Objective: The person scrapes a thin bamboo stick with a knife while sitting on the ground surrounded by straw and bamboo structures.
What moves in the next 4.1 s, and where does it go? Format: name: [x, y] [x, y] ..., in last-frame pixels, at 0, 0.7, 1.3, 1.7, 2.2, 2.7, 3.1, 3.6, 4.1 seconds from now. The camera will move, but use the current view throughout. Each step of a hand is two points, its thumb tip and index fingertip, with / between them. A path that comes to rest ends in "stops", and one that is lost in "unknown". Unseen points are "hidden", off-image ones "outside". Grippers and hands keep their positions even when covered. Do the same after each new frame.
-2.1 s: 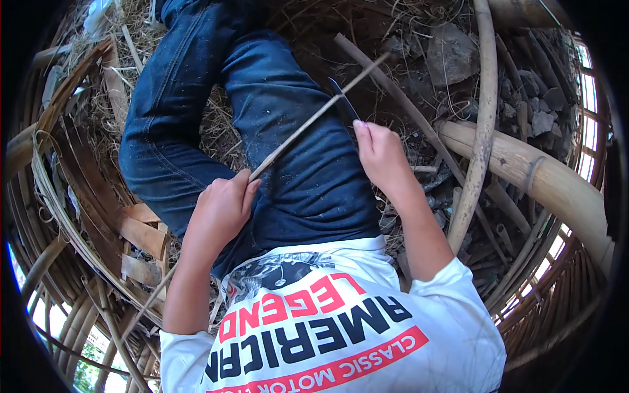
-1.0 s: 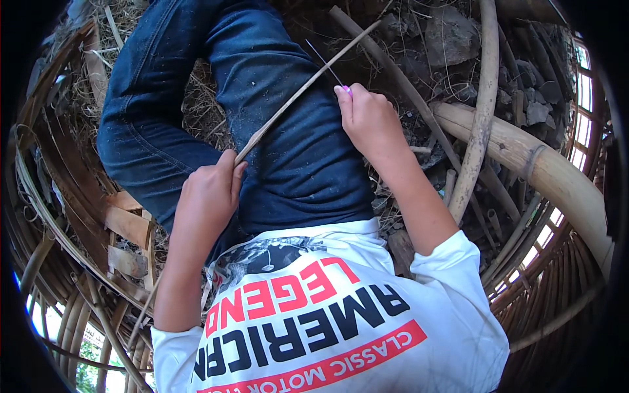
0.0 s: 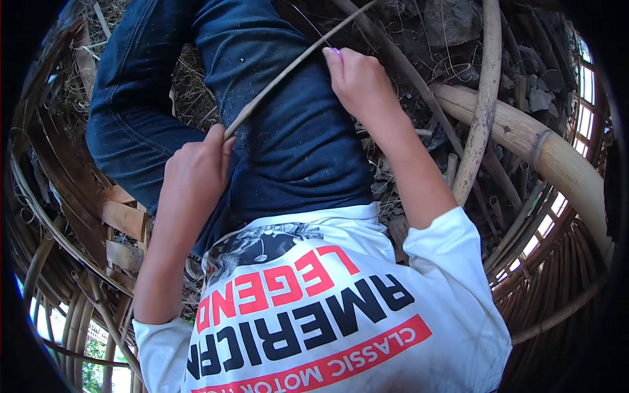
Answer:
thin bamboo stick: [259, 97] [263, 124] [266, 130] [270, 128] [277, 125] [271, 138] [276, 148] [268, 141] [269, 139]
knife with pink handle: [327, 43] [311, 51] [315, 61] [330, 72] [321, 52] [334, 69] [329, 69] [321, 55] [303, 44]
left hand: [228, 140]/[216, 146] [247, 180]/[250, 194] [260, 193]/[259, 197] [261, 191]/[255, 197] [267, 193]/[259, 194] [258, 212]/[252, 206] [260, 219]/[251, 214] [256, 213]/[249, 207] [259, 213]/[252, 206]
right hand: [327, 52]/[337, 69] [316, 54]/[332, 71] [316, 65]/[333, 78] [329, 75]/[341, 88] [324, 56]/[336, 71] [328, 68]/[344, 83] [323, 69]/[339, 84] [321, 60]/[340, 71] [311, 58]/[330, 67]

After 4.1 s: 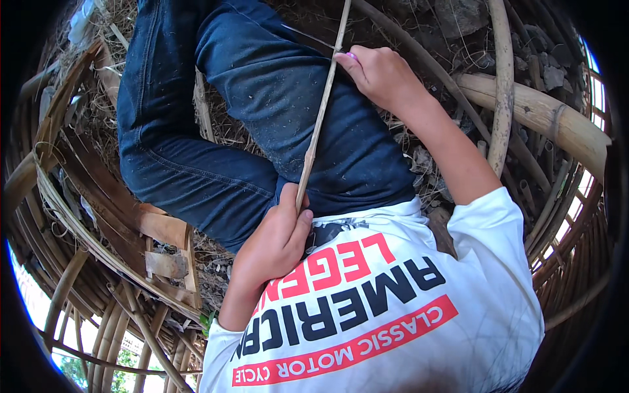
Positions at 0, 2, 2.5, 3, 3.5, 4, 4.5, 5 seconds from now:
thin bamboo stick: [314, 140] [318, 142] [312, 138] [306, 136] [296, 116] [305, 97] [321, 67] [333, 73]
knife with pink handle: [334, 49] [360, 18] [347, 7] outside outside outside outside outside
left hand: [311, 209]/[303, 204] [305, 208]/[300, 200] [304, 214]/[299, 205] [296, 221]/[292, 209] [294, 214]/[293, 202] [300, 194]/[299, 193] [290, 192]/[304, 188] [306, 214]/[317, 190]
right hand: [344, 61]/[361, 69] [357, 31]/[374, 41] [349, 11]/[367, 16] outside outside [407, 2]/[395, 5] outside [394, 5]/[394, 44]

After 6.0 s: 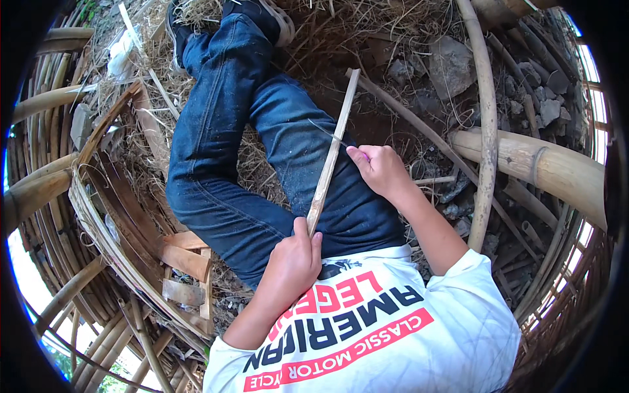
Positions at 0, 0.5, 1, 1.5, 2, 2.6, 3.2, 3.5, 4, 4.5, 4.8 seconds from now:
thin bamboo stick: [324, 181] [328, 182] [315, 186] [300, 179] [305, 153] [290, 155] [308, 178] [293, 175] [289, 179] [294, 177] [299, 176]
knife with pink handle: [347, 145] [349, 150] [336, 140] [321, 126] [312, 101] [305, 97] [326, 117] [309, 119] [310, 126] [321, 124] [333, 128]
left hand: [318, 232]/[306, 231] [321, 233]/[308, 232] [314, 237]/[303, 236] [307, 241]/[294, 239] [304, 225]/[288, 224] [290, 228]/[276, 220] [300, 268]/[285, 254] [293, 262]/[276, 255] stops
right hand: [349, 145]/[362, 160] [351, 151]/[362, 163] [338, 143]/[351, 156] [323, 131]/[340, 140] [312, 103]/[335, 118] [302, 99]/[334, 112] [321, 126]/[361, 137] [309, 127]/[347, 138] [306, 137]/[349, 142] [315, 132]/[359, 137] [323, 140]/[364, 140]

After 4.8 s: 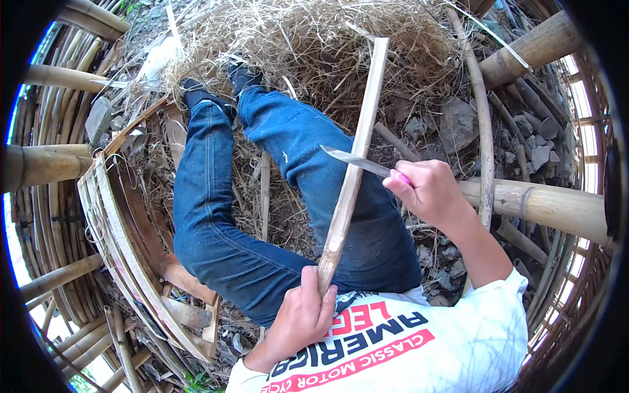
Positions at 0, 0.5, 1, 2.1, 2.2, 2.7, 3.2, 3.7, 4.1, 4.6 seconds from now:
thin bamboo stick: [344, 208] [338, 208] [335, 209] [338, 206] [341, 211] [337, 211] [337, 210] [334, 205] [328, 198] [324, 196]
knife with pink handle: [381, 171] [370, 161] [357, 157] [360, 117] [366, 118] [369, 101] [394, 54] [381, 126] [362, 143] [341, 141]
left hand: [333, 284]/[318, 279] [331, 282]/[318, 275] [327, 283]/[318, 272] [328, 283]/[319, 271] [327, 283]/[319, 271] [326, 283]/[318, 272] [329, 283]/[315, 276] [325, 277]/[315, 272] [332, 277]/[315, 258] [323, 280]/[319, 265]
right hand: [378, 179]/[400, 183] [370, 171]/[393, 173] [360, 170]/[387, 168] [361, 129]/[389, 131] [364, 128]/[390, 131] [368, 107]/[391, 108] [394, 52]/[409, 67] [397, 133]/[393, 143] [368, 152]/[379, 157] [353, 143]/[363, 145]

